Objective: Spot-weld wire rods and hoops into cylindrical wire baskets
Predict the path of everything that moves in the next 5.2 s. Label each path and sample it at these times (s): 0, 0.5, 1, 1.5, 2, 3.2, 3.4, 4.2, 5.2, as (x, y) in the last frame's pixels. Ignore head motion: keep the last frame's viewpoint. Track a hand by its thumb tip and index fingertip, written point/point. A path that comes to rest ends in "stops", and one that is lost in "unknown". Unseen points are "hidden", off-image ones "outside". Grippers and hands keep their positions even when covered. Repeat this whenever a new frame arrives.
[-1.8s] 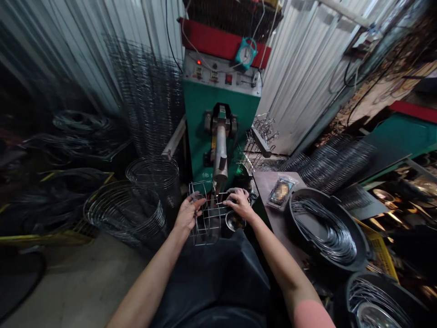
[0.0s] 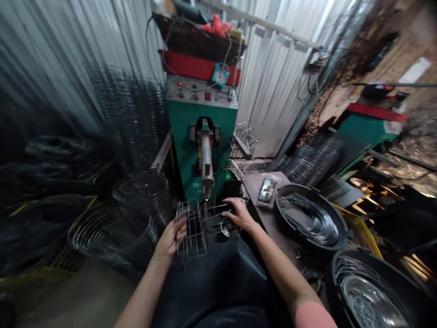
wire basket frame with hoops: (199, 228) (207, 264) (194, 286) (204, 281) (203, 286) (203, 289) (203, 285) (202, 271) (203, 263)
left hand: (187, 220)/(185, 214) (161, 237)/(152, 219) (192, 203)/(192, 192) (195, 225)/(195, 217) (200, 220)/(201, 213) (195, 214)/(201, 209) (193, 211)/(199, 205) (194, 205)/(199, 202) (198, 202)/(198, 204)
right hand: (223, 213)/(223, 203) (228, 220)/(225, 216) (227, 197)/(222, 188) (219, 214)/(217, 214) (222, 219)/(217, 214) (219, 212)/(215, 210) (217, 208)/(213, 206) (214, 202)/(212, 202) (214, 201)/(218, 205)

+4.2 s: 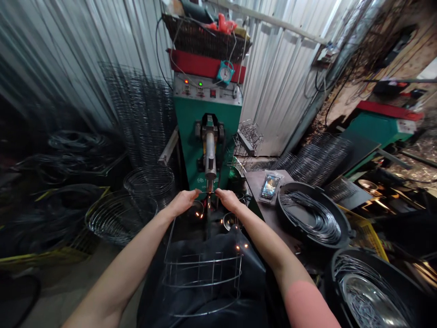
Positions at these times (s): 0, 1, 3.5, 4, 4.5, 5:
wire basket frame with hoops: (203, 257) (205, 250) hidden (197, 240) (195, 234) (195, 229)
right hand: (217, 194)/(214, 195) (217, 194)/(220, 198) (367, 290)/(362, 291) (230, 214)/(231, 219) (221, 204)/(221, 211) (217, 199)/(217, 205)

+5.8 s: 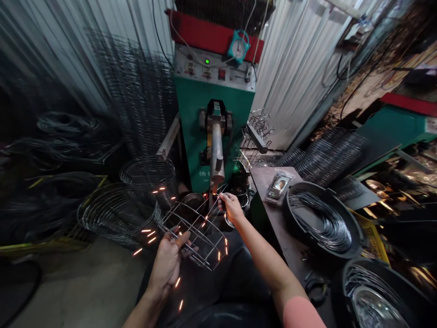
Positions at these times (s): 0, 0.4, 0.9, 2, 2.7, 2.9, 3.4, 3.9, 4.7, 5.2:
wire basket frame with hoops: (195, 231) (194, 228) (195, 233) (203, 250) (197, 244) (197, 248) (195, 250) (197, 240) (214, 230) (203, 255)
small metal strip: hidden hidden hidden hidden hidden hidden (230, 217) (230, 214) (219, 219) (231, 227)
left hand: (190, 234)/(180, 228) (190, 237)/(177, 230) (185, 245)/(176, 234) (191, 259)/(186, 254) (192, 267)/(183, 255) (191, 272)/(181, 260) (186, 267)/(179, 261) (187, 256)/(182, 250) unknown
right hand: (219, 193)/(220, 199) (220, 236)/(218, 237) (219, 237)/(217, 243) (373, 324)/outside unknown

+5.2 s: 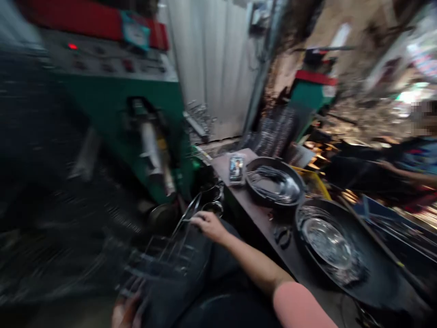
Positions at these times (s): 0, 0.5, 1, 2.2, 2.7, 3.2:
wire basket frame with hoops: (163, 260) (158, 276) (156, 274) (155, 258) (149, 246) (148, 242)
small metal strip: (186, 220) (180, 226) (179, 229) (174, 211) (170, 202) (167, 197)
left hand: (142, 288)/(138, 277) (184, 243)/(173, 227) (179, 236)/(177, 235) (173, 218)/(166, 217) (168, 210)/(162, 209) (165, 203)/(160, 203)
right hand: (187, 221)/(191, 228) (183, 223)/(191, 231) (181, 226)/(189, 233) (175, 205)/(180, 212) (170, 200)/(175, 206) (167, 193)/(170, 200)

